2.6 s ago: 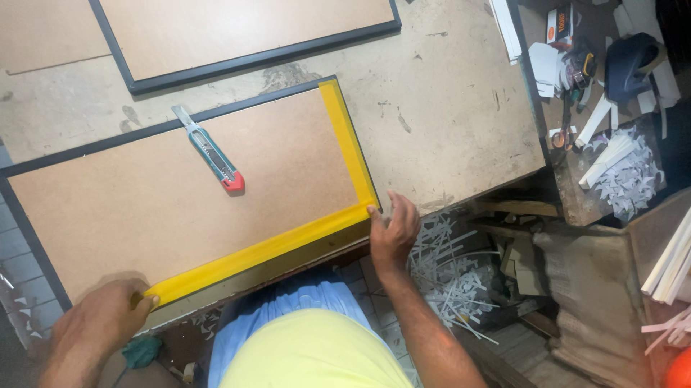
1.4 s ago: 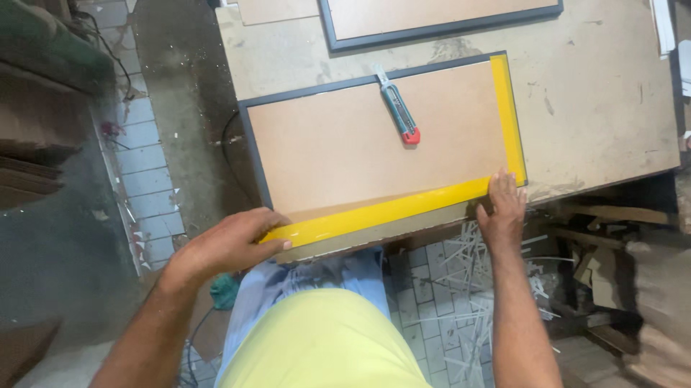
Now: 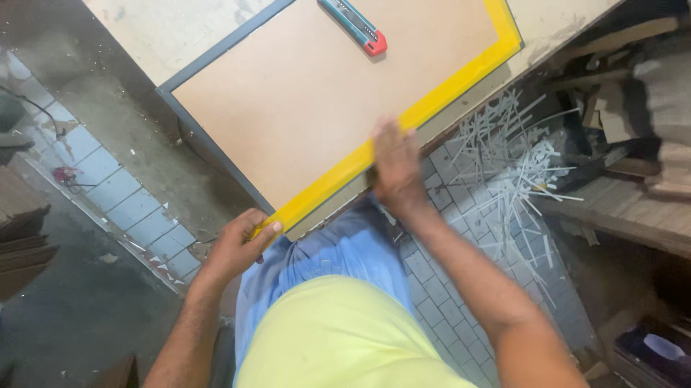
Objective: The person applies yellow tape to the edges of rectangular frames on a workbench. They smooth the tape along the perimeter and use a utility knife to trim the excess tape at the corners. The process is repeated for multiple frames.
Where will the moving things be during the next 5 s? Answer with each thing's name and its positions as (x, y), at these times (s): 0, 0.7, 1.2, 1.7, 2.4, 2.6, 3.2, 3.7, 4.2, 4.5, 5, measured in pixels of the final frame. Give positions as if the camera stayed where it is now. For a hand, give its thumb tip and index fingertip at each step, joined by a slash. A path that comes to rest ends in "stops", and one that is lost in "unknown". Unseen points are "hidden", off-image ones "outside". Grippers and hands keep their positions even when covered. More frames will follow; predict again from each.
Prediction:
teal and red utility knife: (352, 22) (342, 11) (324, 212) (334, 247) (318, 187) (329, 183) (363, 96) stops
yellow tape roll: (260, 228) (264, 229) (282, 229) (284, 233) (298, 216) (274, 209) (379, 97) (296, 86) (248, 95) (250, 93) (252, 74)
left hand: (279, 226)/(275, 232) (284, 223)/(279, 224) (285, 221)/(284, 223) (287, 217)/(289, 222) (293, 215)/(289, 213) (288, 197)/(283, 192) (395, 87)/(385, 79) (324, 72)/(306, 81) (258, 86)/(239, 96) (259, 84)/(243, 95) (262, 68)/(250, 77)
right hand: (384, 167)/(379, 133) (345, 40)/(357, 5) (318, 219)/(329, 206) (331, 258)/(348, 255) (302, 204)/(324, 188) (316, 195)/(335, 181) (394, 83)/(395, 75) outside outside outside outside

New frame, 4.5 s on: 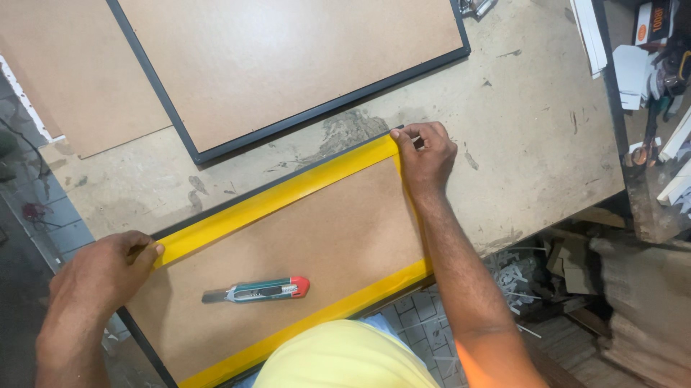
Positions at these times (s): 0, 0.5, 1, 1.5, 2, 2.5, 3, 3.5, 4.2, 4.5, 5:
teal and red utility knife: (260, 290) (260, 290) (260, 290) (260, 290) (260, 290) (260, 290) (260, 290) (260, 290) (145, 273) (150, 286) (155, 222)
yellow tape roll: (147, 254) (147, 246) (114, 270) (77, 283) (90, 275) (94, 271) (100, 270) (99, 271) (110, 263) (114, 260) (86, 325)
left hand: (156, 251)/(142, 249) (155, 246)/(148, 241) (134, 268)/(141, 243) (92, 287)/(101, 270) (105, 264)/(114, 262) (108, 258)/(118, 261) (113, 257)/(124, 257) (109, 259)/(119, 258) (109, 253)/(122, 250) (113, 252)/(124, 251) (84, 265)/(92, 266)
right hand: (397, 132)/(402, 136) (349, 166)/(388, 133) (344, 169)/(386, 129) (355, 163)/(393, 129) (351, 168)/(395, 129) (354, 168)/(397, 128) (226, 221)/(278, 181) (159, 307)/(165, 254) (122, 282)/(146, 281) (122, 296)/(149, 298) (108, 244)/(158, 234)

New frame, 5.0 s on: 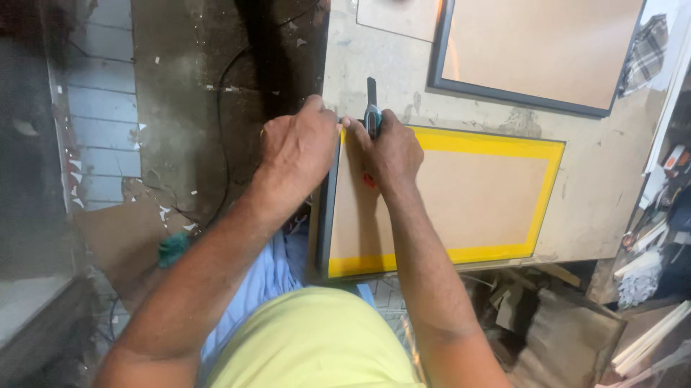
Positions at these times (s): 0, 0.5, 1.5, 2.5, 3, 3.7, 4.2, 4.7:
teal and red utility knife: (373, 121) (382, 156) (378, 250) (378, 250) (378, 250) (353, 255) (300, 279) (314, 275)
yellow tape roll: (304, 181) (282, 243) (286, 301) (288, 295) (290, 280) (288, 281) (295, 274) (288, 275)
left hand: (332, 124)/(323, 129) (291, 232)/(285, 224) (294, 290)/(281, 275) (286, 282)/(287, 274) (284, 268)/(285, 260) (280, 267)/(284, 261) (282, 259)/(285, 256) (277, 257)/(280, 255)
right hand: (342, 118)/(379, 133) (351, 173)/(387, 160) (314, 144)/(323, 140) (299, 97)/(312, 47) (298, 179)/(315, 125) (348, 251)/(342, 232) (309, 267)/(321, 257) (329, 266)/(333, 256)

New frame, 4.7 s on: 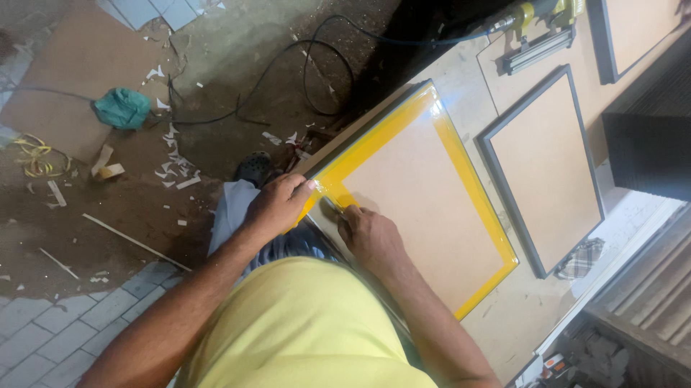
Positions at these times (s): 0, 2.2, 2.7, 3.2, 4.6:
teal and red utility knife: (339, 212) (469, 321) stops
yellow tape roll: (302, 205) hidden hidden hidden (330, 156)
black-edged rectangular frame: (543, 170) (524, 169) (532, 175) (557, 191) (460, 232)
right hand: (341, 222)/(348, 219) (543, 264)/(538, 267) (538, 265)/(533, 270) (560, 275)/(552, 264) (434, 329)/(452, 329)

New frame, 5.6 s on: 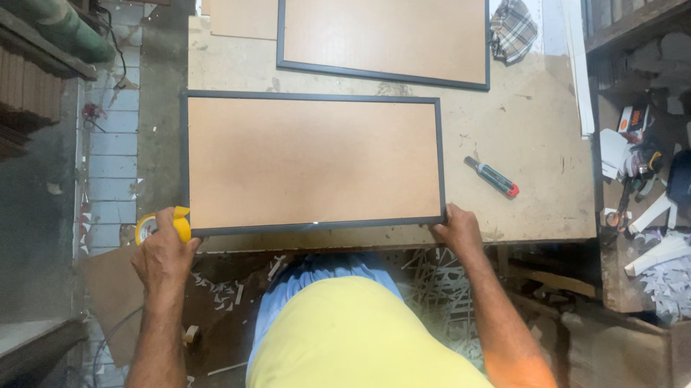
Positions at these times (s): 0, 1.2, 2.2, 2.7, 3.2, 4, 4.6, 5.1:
yellow tape roll: (162, 227) (165, 216) (319, 264) (488, 223) (448, 245) (439, 235) stops
black-edged rectangular frame: (315, 162) (320, 154) (353, 161) stops
left hand: (198, 241)/(169, 213) (201, 223)/(161, 208) (327, 257)/(317, 251) (506, 221)/(487, 209) (458, 232)/(443, 231) (443, 221)/(437, 226) (441, 218)/(435, 225) (434, 218)/(435, 226)
right hand: (426, 223)/(438, 213) (423, 219)/(436, 213) (474, 211)/(471, 193) (503, 214)/(498, 205) (471, 106)/(473, 103) (434, 102)/(438, 100) (434, 98)/(437, 84) (436, 96)/(440, 83)

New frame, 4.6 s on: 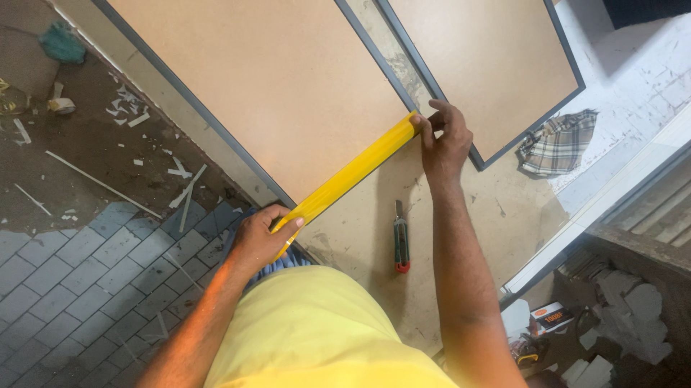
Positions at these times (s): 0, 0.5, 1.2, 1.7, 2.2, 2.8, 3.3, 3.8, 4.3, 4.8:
teal and red utility knife: (401, 240) (401, 240) (401, 240) (401, 240) (380, 226) (334, 221) (353, 223) (331, 197) (311, 172) (319, 26)
yellow tape roll: (283, 234) (283, 229) (291, 221) (301, 223) (308, 214) (312, 218) (307, 217) (294, 218) (201, 127) (177, 74)
left hand: (300, 220)/(295, 220) (299, 214)/(296, 222) (302, 212)/(299, 219) (312, 212)/(305, 218) (319, 206)/(306, 211) (313, 203)/(311, 205) (310, 201)/(306, 212) (293, 204)/(299, 200) (212, 122)/(215, 115) (184, 75)/(194, 70)
right hand: (416, 115)/(432, 104) (419, 115)/(434, 107) (391, 163)/(411, 113) (326, 238)/(344, 204) (373, 232)/(376, 227) (330, 225)/(341, 218) (338, 230)/(358, 230) (313, 203)/(332, 202) (301, 180)/(321, 168) (206, 114)/(244, 103)

